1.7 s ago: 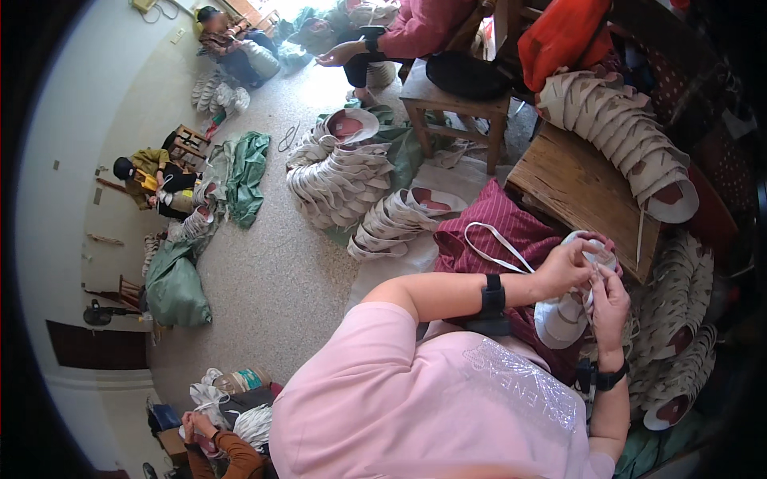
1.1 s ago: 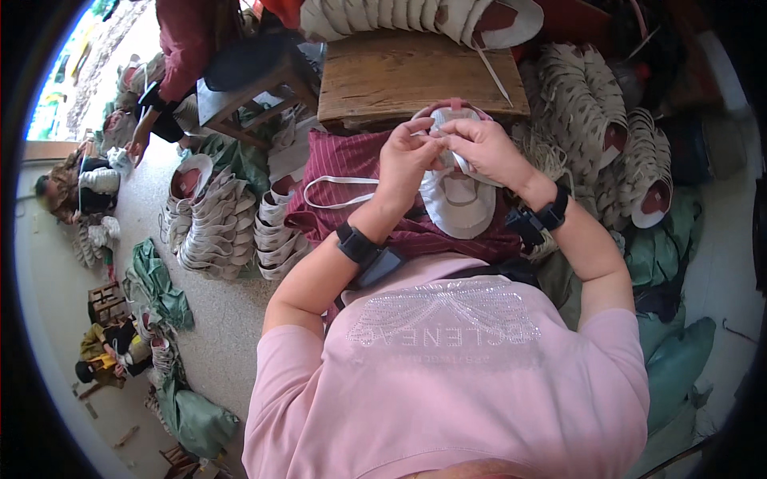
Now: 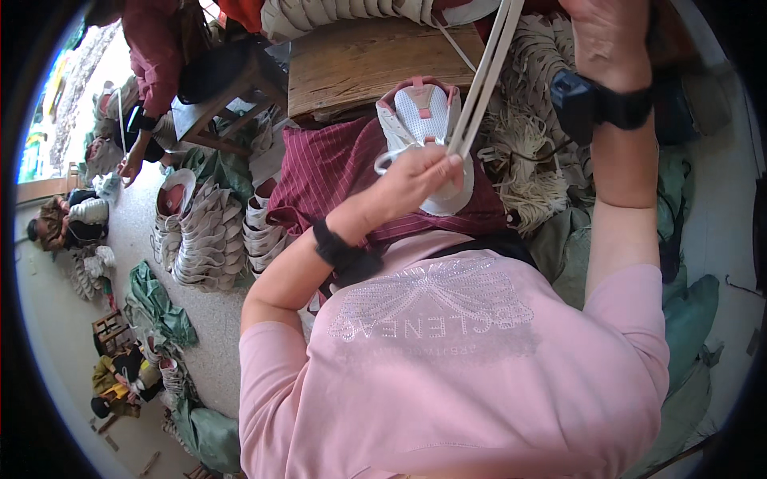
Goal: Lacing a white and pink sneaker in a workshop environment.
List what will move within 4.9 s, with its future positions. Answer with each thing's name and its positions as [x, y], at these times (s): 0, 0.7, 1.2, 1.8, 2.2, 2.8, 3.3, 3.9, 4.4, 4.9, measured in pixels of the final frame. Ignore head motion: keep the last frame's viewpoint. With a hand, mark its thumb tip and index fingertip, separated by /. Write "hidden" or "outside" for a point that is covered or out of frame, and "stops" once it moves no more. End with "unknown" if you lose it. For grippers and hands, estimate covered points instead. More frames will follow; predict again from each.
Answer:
white shoelace: [470, 114] [418, 138] [423, 139] [423, 140] [423, 139] [422, 139] [426, 143] [414, 107] [410, 114] [428, 140]
left hand: [454, 154]/[458, 170] [379, 134]/[380, 151] [367, 100]/[379, 123] [370, 80]/[379, 105] [396, 115]/[395, 123] [405, 151]/[395, 145] [371, 77]/[372, 110] outside/[344, 22] [279, 17]/[316, 20] [172, 167]/[171, 161]

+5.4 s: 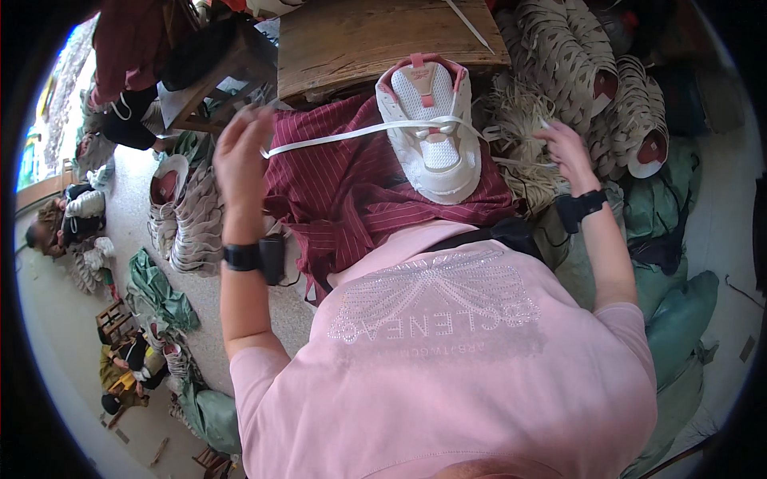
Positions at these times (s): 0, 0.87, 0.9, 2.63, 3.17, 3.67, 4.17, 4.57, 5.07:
white shoelace: [425, 123] [429, 124] [430, 124] [427, 115] [430, 114] [441, 116] [434, 109] [430, 113] [427, 114]
left hand: [255, 123]/[255, 113] [406, 132]/[406, 144] [406, 131]/[406, 144] [425, 102]/[424, 108] [426, 40]/[430, 39] [440, 106]/[447, 109] [194, 104]/[201, 99] [399, 140]/[403, 127] [400, 128]/[394, 125]
right hand: [549, 128]/[543, 127] [460, 119]/[466, 121] [460, 119]/[467, 119] [436, 97]/[446, 96] [436, 86]/[432, 90] [429, 52]/[418, 65] [644, 67]/[641, 61] [474, 102]/[466, 89] [447, 100]/[449, 101]

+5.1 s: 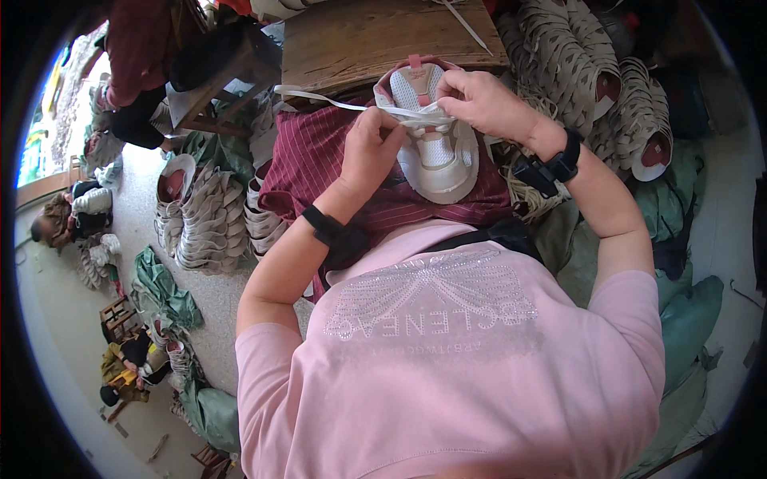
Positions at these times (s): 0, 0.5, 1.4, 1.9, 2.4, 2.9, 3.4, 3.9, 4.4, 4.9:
left hand: [399, 130]/[393, 127] [412, 135]/[405, 127] [410, 135]/[400, 121] [402, 110]/[393, 108] [314, 112]/[310, 110] [344, 123]/[349, 143] [287, 116]/[294, 118] [188, 156]/[190, 144] [159, 174]/[161, 165] [286, 107]/[285, 94]
right hand: [444, 102]/[446, 103] [468, 91]/[466, 92] [497, 60]/[490, 55] [450, 124]/[452, 118] [460, 110]/[449, 103] [439, 104]/[442, 103] [461, 113]/[461, 129] [590, 58]/[569, 47] [648, 122]/[642, 111] [534, 94]/[529, 87]

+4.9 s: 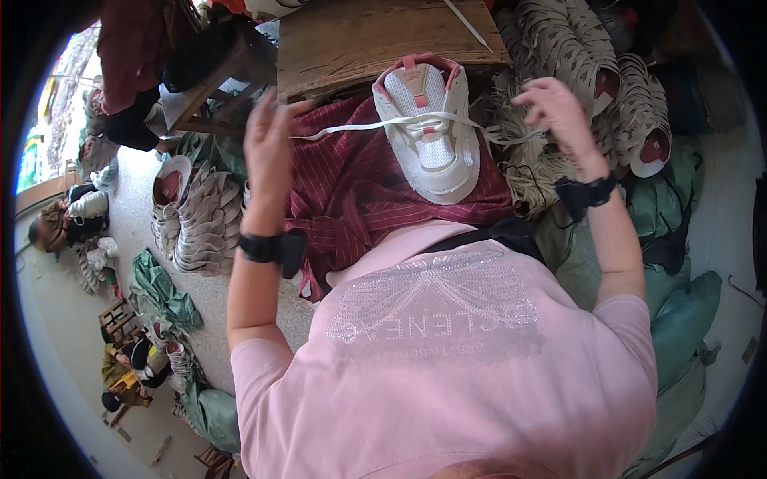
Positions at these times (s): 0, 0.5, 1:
left hand: [283, 107]/[282, 93] [391, 122]/[399, 134] [394, 122]/[396, 130]
right hand: [536, 92]/[530, 85] [462, 107]/[464, 106] [448, 112]/[450, 106]

